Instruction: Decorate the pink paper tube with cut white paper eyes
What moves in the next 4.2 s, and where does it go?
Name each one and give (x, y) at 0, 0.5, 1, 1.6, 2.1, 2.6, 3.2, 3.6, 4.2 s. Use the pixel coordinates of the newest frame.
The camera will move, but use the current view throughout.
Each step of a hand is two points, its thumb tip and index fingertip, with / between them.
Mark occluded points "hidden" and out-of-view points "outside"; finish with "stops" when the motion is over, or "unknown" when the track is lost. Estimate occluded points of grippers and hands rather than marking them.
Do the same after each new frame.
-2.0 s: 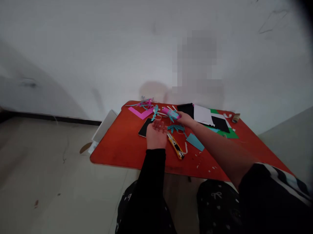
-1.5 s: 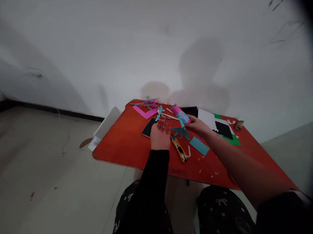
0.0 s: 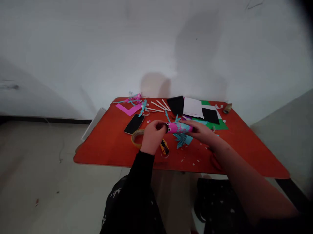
pink paper tube fish with teal fins: (179, 128) (183, 127) (184, 130) (185, 131) (185, 132) (182, 127) (176, 127) (180, 128) (184, 130)
left hand: (166, 126)/(166, 126) (164, 124)/(167, 123) (170, 136)/(176, 133) (167, 134)/(174, 132) (166, 132)/(170, 130) (164, 125)/(166, 125) (159, 117)/(157, 117) (161, 118)/(159, 119) (165, 128)/(167, 128)
right hand: (186, 133)/(179, 122) (189, 134)/(183, 122) (190, 136)/(183, 124) (194, 136)/(185, 125) (196, 136)/(185, 126) (190, 137)/(183, 124) (182, 137)/(178, 124) (188, 136)/(181, 124) (197, 135)/(190, 126)

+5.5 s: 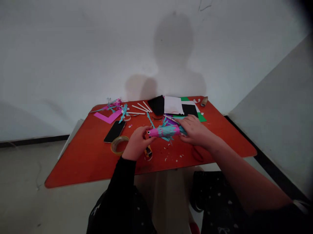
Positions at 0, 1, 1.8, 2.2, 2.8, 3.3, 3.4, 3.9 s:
left hand: (155, 137)/(152, 129) (154, 137)/(151, 129) (156, 138)/(153, 131) (157, 137)/(153, 130) (152, 138)/(151, 127) (149, 131)/(148, 133) (149, 129)/(147, 131) (143, 125)/(141, 127)
right hand: (179, 134)/(174, 121) (179, 131)/(179, 130) (183, 137)/(174, 124) (180, 136)/(174, 120) (181, 135)/(175, 127) (179, 135)/(176, 127) (177, 137)/(174, 127) (187, 117)/(182, 117)

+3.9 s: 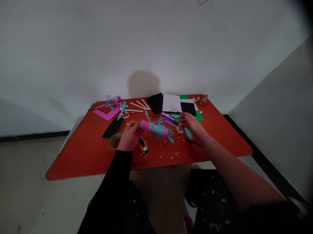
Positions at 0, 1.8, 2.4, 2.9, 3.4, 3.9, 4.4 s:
pink paper tube fish with teal fins: (154, 128) (150, 118) (147, 108) (145, 101) stops
right hand: (184, 114)/(179, 114) (174, 115)/(176, 109) (182, 113)/(184, 108) (175, 117)/(175, 113) (180, 133)/(177, 133) (193, 141)/(195, 141) (193, 147)/(197, 141)

